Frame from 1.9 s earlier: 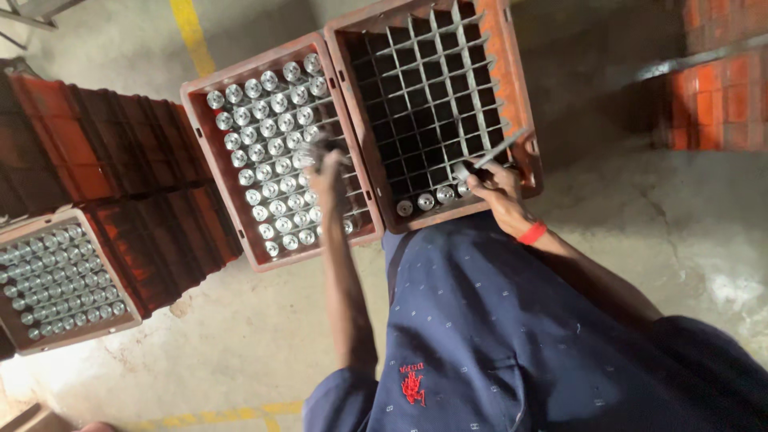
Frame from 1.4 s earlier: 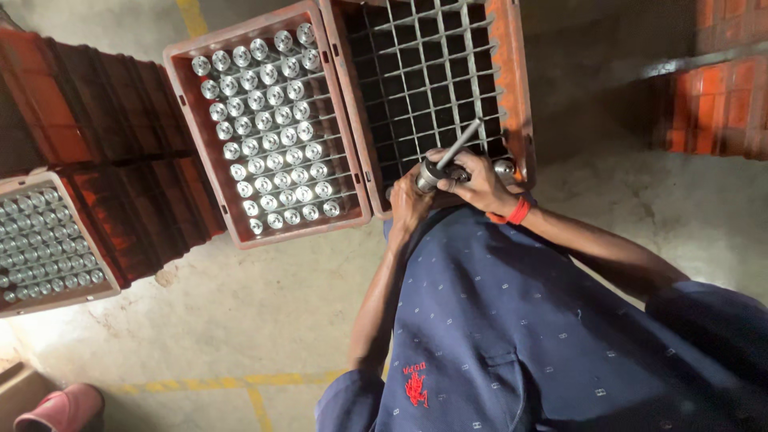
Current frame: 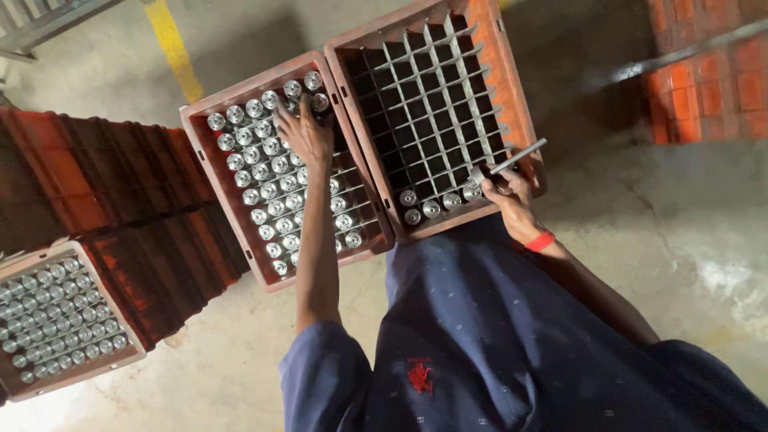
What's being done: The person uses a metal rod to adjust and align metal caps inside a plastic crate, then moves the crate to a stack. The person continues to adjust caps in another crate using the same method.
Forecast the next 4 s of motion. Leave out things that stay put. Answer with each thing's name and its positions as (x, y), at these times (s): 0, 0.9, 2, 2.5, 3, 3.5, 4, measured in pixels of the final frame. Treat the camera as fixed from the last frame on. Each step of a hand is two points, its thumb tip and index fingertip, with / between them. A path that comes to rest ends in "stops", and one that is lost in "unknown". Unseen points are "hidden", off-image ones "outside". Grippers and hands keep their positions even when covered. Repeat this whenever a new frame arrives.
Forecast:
metal rod tool with round head: (506, 162) (460, 152) (502, 162) (506, 174) (463, 163) (483, 165) (484, 157)
shiny cylindrical metal cap: (319, 103) (430, 196) (425, 190) stops
shiny cylindrical metal cap: (312, 80) (312, 80) (312, 80) (291, 127) (429, 208) (449, 207) (447, 205)
left hand: (317, 118)/(300, 82) (440, 201)/(428, 189) (311, 93)/(297, 76) (314, 123)/(280, 114) (439, 214)/(430, 199) (462, 219)/(456, 205) (464, 212)/(444, 194)
right hand: (482, 183)/(481, 166) (443, 188)/(438, 163) (480, 186)/(478, 170) (484, 197)/(482, 181) (451, 199)/(441, 174) (471, 199)/(460, 176) (470, 183)/(463, 166)

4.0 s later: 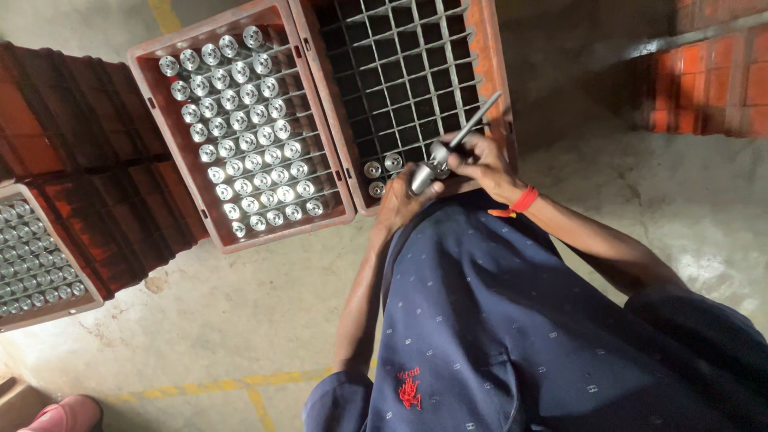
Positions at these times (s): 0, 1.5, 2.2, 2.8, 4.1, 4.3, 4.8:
metal rod tool with round head: (464, 131) (439, 142) (499, 117) (481, 141) (519, 112) (511, 124) (473, 141)
shiny cylindrical metal cap: (421, 179) hidden (415, 156) stops
shiny cylindrical metal cap: (305, 188) (410, 183) (436, 150) stops
shiny cylindrical metal cap: (313, 208) (313, 208) (313, 208) (299, 214) (458, 144) stops
shiny cylindrical metal cap: (299, 169) (299, 169) (299, 169) (299, 169) (299, 169) (299, 169) (282, 183)
left hand: (439, 188)/(421, 166) (427, 188)/(412, 171) (410, 188)/(409, 174) (307, 220)/(290, 212) (431, 181)/(433, 159) (339, 177)/(322, 172) (289, 190)/(272, 172)
right hand: (446, 158)/(442, 138) (422, 179)/(418, 153) (476, 145)/(477, 127) (458, 168)/(456, 149) (494, 137)/(494, 122) (485, 150)/(483, 133) (452, 168)/(449, 152)

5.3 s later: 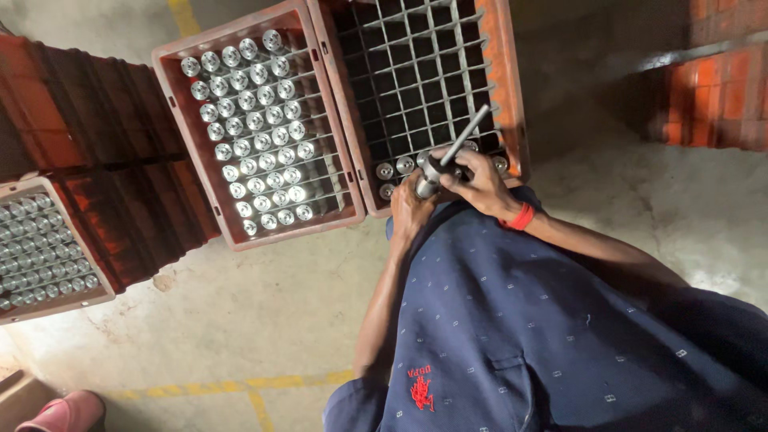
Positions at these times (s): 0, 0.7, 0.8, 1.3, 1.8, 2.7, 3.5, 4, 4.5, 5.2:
metal rod tool with round head: (456, 144) (552, 107) (548, 116) (484, 134) (435, 136) (493, 126) (461, 139) (445, 151) (498, 108) (489, 138)
shiny cylindrical metal cap: (426, 186) (490, 148) (495, 142) stops
shiny cylindrical metal cap: (305, 150) (305, 150) (305, 150) (305, 154) (386, 182) (379, 150) stops
shiny cylindrical metal cap: (296, 130) (296, 130) (296, 130) (296, 130) (296, 130) (296, 130) (323, 159) (421, 184) (397, 148) (401, 145)
shiny cylindrical metal cap: (292, 109) (292, 109) (292, 109) (292, 109) (292, 109) (292, 109) (292, 109) (292, 109) (292, 109) (277, 125)
left hand: (441, 192)/(428, 175) (476, 173)/(482, 149) (453, 172)/(453, 155) (328, 149)/(301, 142) (401, 184)/(387, 170) (382, 177)/(383, 148) (320, 156)/(321, 140) (440, 198)/(433, 186) (393, 176)/(401, 146) (299, 118)/(276, 111)
right hand: (439, 180)/(433, 156) (523, 130)/(524, 113) (519, 138)/(520, 123) (464, 162)/(462, 146) (415, 174)/(413, 151) (467, 149)/(468, 132) (437, 167)/(435, 148) (434, 188)/(426, 164) (475, 131)/(475, 117) (466, 163)/(466, 144)

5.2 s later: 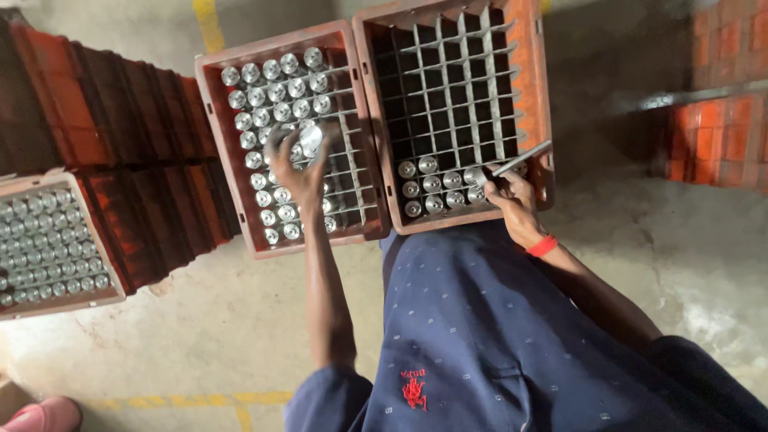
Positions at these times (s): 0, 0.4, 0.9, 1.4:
metal rod tool with round head: (508, 164) (481, 148) (502, 156) (495, 154)
shiny cylindrical metal cap: (310, 139) (421, 189) (463, 197) (463, 199)
left hand: (330, 134)/(307, 125) (435, 193)/(428, 181) (470, 205)/(461, 192) (474, 212)/(463, 193)
right hand: (485, 186)/(485, 169) (461, 181)/(458, 162) (482, 189)/(477, 171) (482, 190)/(474, 171)

